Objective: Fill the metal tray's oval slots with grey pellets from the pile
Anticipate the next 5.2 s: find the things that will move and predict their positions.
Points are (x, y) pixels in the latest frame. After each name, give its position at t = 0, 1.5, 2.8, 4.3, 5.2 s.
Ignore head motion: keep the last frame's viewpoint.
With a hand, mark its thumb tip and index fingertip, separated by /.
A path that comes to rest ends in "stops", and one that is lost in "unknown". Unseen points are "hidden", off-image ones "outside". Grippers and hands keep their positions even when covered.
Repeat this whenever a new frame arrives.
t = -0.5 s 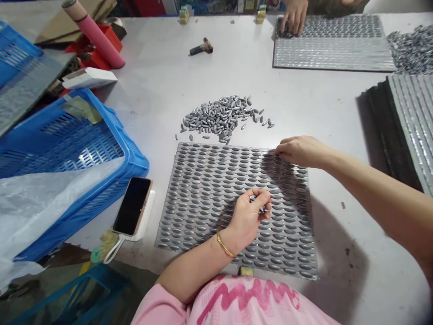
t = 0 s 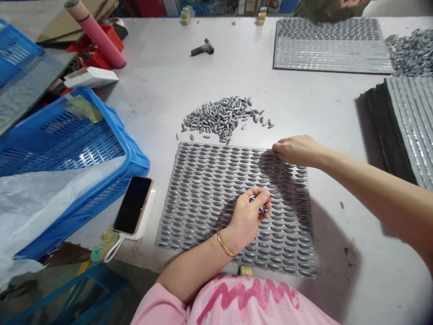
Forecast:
grey oval pellet: hidden (281, 189) (277, 156) hidden hidden
left hand: (273, 193)/(266, 198) (279, 191)/(275, 195) (274, 186)/(269, 190) (261, 187)/(266, 178) (267, 189)/(267, 188)
right hand: (278, 153)/(275, 154) (286, 194)/(285, 188) (283, 157)/(276, 158) (276, 197)/(270, 194) (275, 187)/(273, 190)

